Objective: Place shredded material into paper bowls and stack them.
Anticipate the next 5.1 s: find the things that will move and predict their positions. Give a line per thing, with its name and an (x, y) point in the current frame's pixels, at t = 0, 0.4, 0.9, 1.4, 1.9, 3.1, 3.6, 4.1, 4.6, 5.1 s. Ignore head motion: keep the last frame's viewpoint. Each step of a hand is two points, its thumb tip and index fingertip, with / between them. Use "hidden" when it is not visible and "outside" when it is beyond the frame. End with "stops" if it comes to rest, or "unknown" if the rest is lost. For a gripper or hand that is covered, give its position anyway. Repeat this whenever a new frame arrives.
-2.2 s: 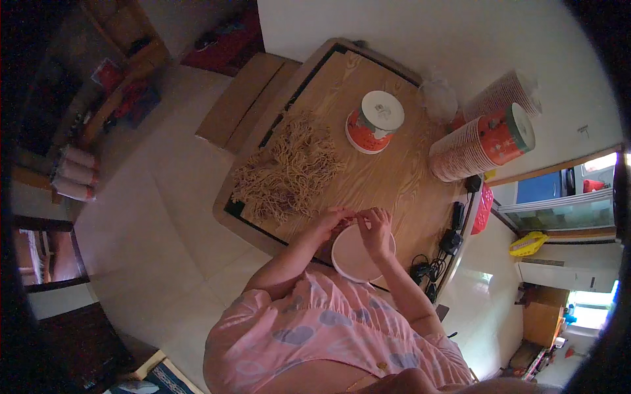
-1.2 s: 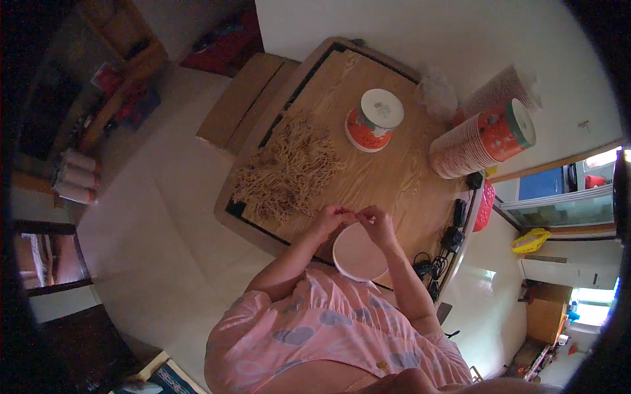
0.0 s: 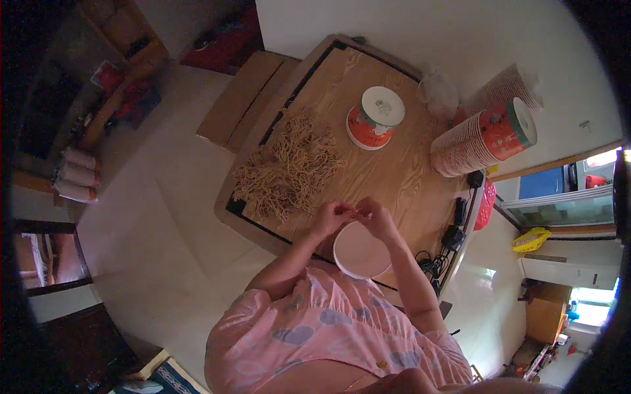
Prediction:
left hand: (352, 214)/(351, 211) (350, 213)/(350, 209) (353, 215)/(353, 213) (351, 217)/(351, 209) (351, 211)/(355, 212) (355, 207)/(355, 209) (348, 206)/(348, 209) (349, 223)/(339, 213) (346, 229)/(341, 218) (363, 213)/(359, 202)

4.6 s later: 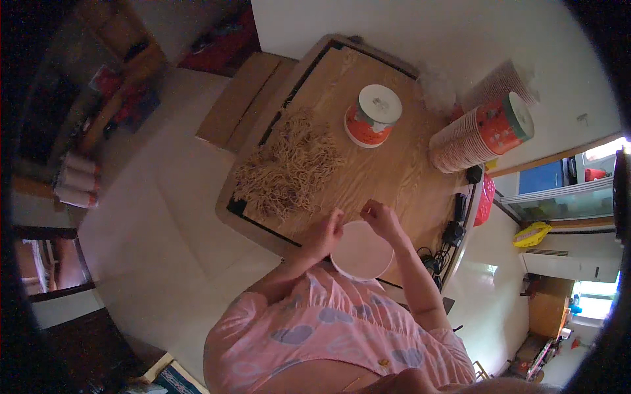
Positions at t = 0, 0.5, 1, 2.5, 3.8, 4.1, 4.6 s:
piece of tan twine: (359, 215) (361, 211) (366, 205) stops
left hand: (345, 227)/(340, 215) (362, 210)/(358, 199) (368, 200)/(365, 201) (366, 193)/(361, 197) (364, 190)/(363, 196) (365, 189)/(364, 195) (367, 194)/(364, 197)
right hand: (365, 213)/(367, 212) (368, 209)/(369, 209) (374, 205)/(371, 209) (368, 200)/(367, 204) stops

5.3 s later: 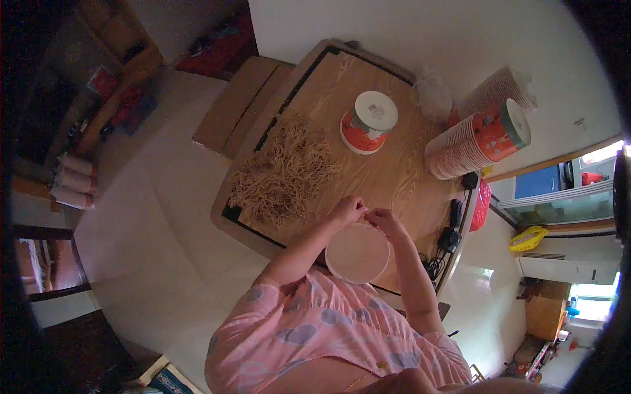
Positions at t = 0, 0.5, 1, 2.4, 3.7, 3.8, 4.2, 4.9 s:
orange paper bowl with green band: (357, 252) (357, 252) (359, 255) (361, 251) (362, 252) (361, 250) (359, 253) (370, 256)
piece of tan twine: (365, 214) (366, 210) (354, 206) (369, 210) (371, 215) (371, 213) (367, 219) hidden
left hand: (365, 209)/(361, 209) (367, 205)/(362, 206) (348, 183)/(343, 187) (369, 203)/(366, 205) (370, 212)/(369, 208) (370, 213)/(369, 210) (364, 219)/(362, 219) (370, 224)/(368, 222)
right hand: (366, 215)/(366, 220) (368, 212)/(367, 217) (369, 223)/(369, 226) (378, 209)/(373, 213) (374, 219)/(372, 222) (376, 216)/(373, 219) (371, 220)/(369, 223) (376, 229)/(374, 227)

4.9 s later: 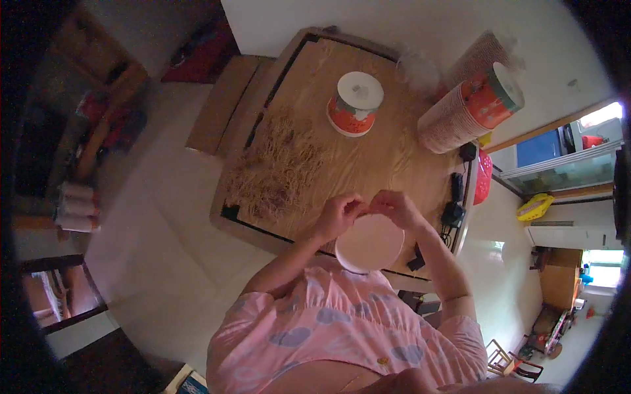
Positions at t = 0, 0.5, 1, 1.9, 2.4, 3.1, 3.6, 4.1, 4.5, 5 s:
orange paper bowl with green band: (370, 239) (365, 220) (367, 221) (366, 221) (368, 220) (365, 220) (366, 218) (363, 199) (377, 158) (400, 133)
left hand: (365, 207)/(363, 205) (364, 212)/(361, 210) (362, 213)/(360, 209) (369, 217)/(368, 213) (366, 217)/(370, 208) (364, 216)/(368, 206) (366, 212)/(365, 208) (349, 206)/(348, 201) (339, 184)/(337, 179) (377, 202)/(377, 192)
right hand: (372, 211)/(371, 209) (369, 220)/(368, 217) (375, 224)/(375, 222) (374, 224)/(374, 221) (375, 224)/(373, 220) (371, 220)/(372, 220) (382, 202)/(382, 196) (381, 186)/(386, 182) (409, 163)/(412, 158) (446, 145)/(449, 145)

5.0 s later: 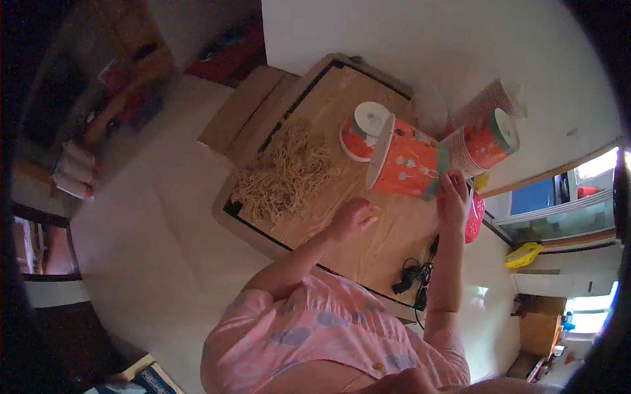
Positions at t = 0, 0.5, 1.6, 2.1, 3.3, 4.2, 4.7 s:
orange paper bowl with green band: (406, 159) (458, 153) (509, 132) (502, 132) (495, 135) stops
left hand: (375, 219)/(377, 210) (447, 209)/(448, 188) (492, 164)/(493, 164) (488, 172)/(489, 171) (484, 177)/(486, 178) (474, 176)/(475, 180) (473, 162)/(475, 171)
right hand: (444, 175)/(447, 175) (476, 188)/(482, 190) (532, 141)/(534, 138) (520, 136)/(522, 133) (511, 139)/(513, 135) stops

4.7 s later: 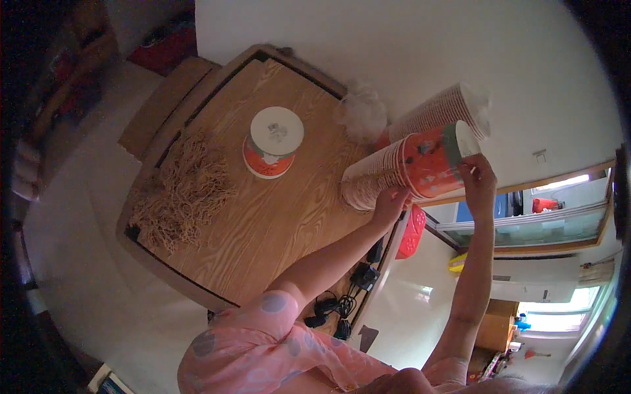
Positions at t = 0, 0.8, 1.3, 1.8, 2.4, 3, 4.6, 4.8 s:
orange paper bowl with green band: (273, 141) (273, 141) (273, 141) (273, 141) (273, 141) (273, 141) (282, 140) (299, 141)
left hand: (407, 187)/(409, 198) (402, 197)/(404, 205) (404, 202)/(407, 205) (376, 199)/(379, 201) (390, 317)/(397, 291) (269, 217)/(271, 216) (247, 136)/(246, 139) (254, 135)/(252, 138)
right hand: (462, 167)/(466, 165) (454, 168)/(457, 164) (406, 226)/(408, 211) (423, 214)/(422, 209) (508, 263)/(507, 246) (304, 180)/(303, 183) (309, 160)/(306, 161) (317, 161)/(314, 163)

